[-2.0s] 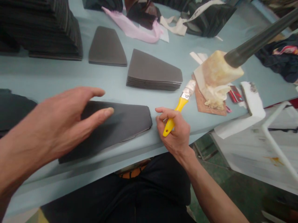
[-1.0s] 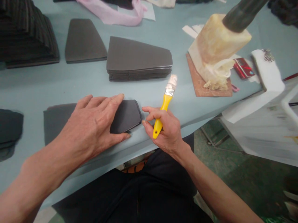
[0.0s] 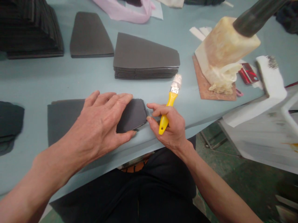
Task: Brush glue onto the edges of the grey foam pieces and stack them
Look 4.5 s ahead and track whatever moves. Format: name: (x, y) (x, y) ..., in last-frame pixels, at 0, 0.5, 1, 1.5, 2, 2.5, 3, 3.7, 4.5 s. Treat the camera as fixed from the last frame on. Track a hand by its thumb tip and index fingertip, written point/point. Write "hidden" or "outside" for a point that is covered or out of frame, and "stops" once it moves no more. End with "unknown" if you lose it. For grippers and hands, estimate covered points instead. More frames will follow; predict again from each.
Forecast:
yellow-handled glue brush: (170, 103) (165, 96) (151, 88) (152, 91) (151, 96) (148, 97) (162, 95) (154, 99) (154, 91)
dark tapered fabric piece: (97, 122) (97, 122) (98, 122) (97, 121) (99, 121) (104, 123) (105, 122) (105, 121) (102, 123)
left hand: (131, 129)/(132, 99) (129, 128)/(128, 95) (129, 128)/(126, 95) (128, 125)/(127, 95) (129, 128)/(127, 97) (19, 157)/(33, 140) (72, 163)/(41, 124) (73, 159)/(58, 116) (71, 155)/(66, 119)
right hand: (149, 117)/(152, 118) (139, 120)/(146, 116) (128, 120)/(136, 105) (132, 118)/(136, 113) (133, 120)/(136, 121) (134, 122)/(135, 123) (141, 126)/(152, 113) (144, 123)/(145, 119) (136, 120)/(139, 119)

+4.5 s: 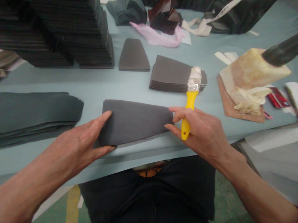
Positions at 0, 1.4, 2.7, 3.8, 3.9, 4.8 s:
yellow-handled glue brush: (191, 102) (262, 77) (183, 17) (192, 10) (190, 10) (202, 23)
dark tapered fabric piece: (136, 121) (166, 98) stops
left hand: (110, 144)/(108, 114) (136, 95)/(140, 83) (165, 88)/(173, 85) (165, 84)/(174, 83) (165, 85)/(174, 83) (172, 75)/(174, 80)
right hand: (168, 123)/(174, 123) (247, 77)/(230, 81) outside/(175, 25) outside/(181, 24) outside/(179, 24) (192, 16)/(195, 36)

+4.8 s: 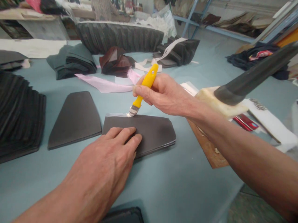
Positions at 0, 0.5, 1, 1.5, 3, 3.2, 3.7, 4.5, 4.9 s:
yellow-handled glue brush: (143, 92) (168, 93) (186, 96) (210, 101) (157, 142) (172, 137) (199, 120) (246, 144) (259, 163)
left hand: (130, 149)/(139, 144) (136, 152)/(140, 140) (137, 152)/(139, 139) (127, 139)/(137, 131) (123, 128)/(134, 123) (121, 130)/(130, 122) unknown
right hand: (125, 90)/(142, 101) (153, 91)/(163, 101) (173, 96)/(178, 104) (191, 84)/(189, 109) (137, 145)/(154, 161) (151, 142)/(162, 152) (184, 115)/(190, 130) (226, 129)/(216, 142) (242, 150)/(221, 155)

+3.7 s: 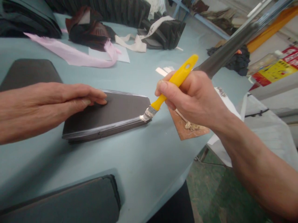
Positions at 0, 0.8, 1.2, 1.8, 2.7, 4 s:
yellow-handled glue brush: (168, 91) (198, 105) (206, 122) (210, 138) (275, 185) hidden
grey tapered foam piece: (111, 111) (111, 111) (111, 111) (111, 111) (104, 102) hidden
right hand: (155, 86)/(160, 102) (185, 94)/(178, 108) (196, 112)/(182, 120) (205, 129)/(190, 133) (228, 170)/(237, 176) unknown

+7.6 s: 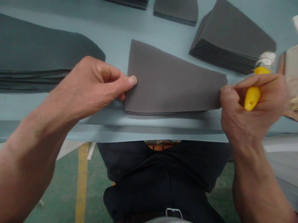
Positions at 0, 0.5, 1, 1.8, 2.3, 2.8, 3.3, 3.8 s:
yellow-handled glue brush: (259, 79) (257, 80) (256, 79) (258, 78) (258, 79) (270, 75) (276, 71) (269, 73)
left hand: (136, 81)/(121, 98) (139, 84)/(123, 100) (143, 85)/(123, 101) (136, 90)/(127, 98) (137, 89)/(127, 97) (137, 85)/(124, 95) (136, 86)/(124, 94) (135, 87)/(124, 94)
right hand: (222, 91)/(231, 91) (226, 90)/(234, 88) (225, 91)/(231, 90) (223, 92)/(233, 90) (224, 91)/(234, 88) (225, 85)/(231, 86) (227, 84)/(236, 91) (223, 87)/(231, 90)

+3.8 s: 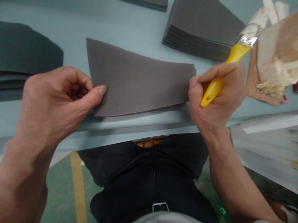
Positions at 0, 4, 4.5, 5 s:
yellow-handled glue brush: (231, 62) (214, 65) (196, 74) (199, 72)
right hand: (193, 80)/(200, 83) (188, 88)/(184, 88) (183, 91)/(176, 95) (184, 93)/(178, 96)

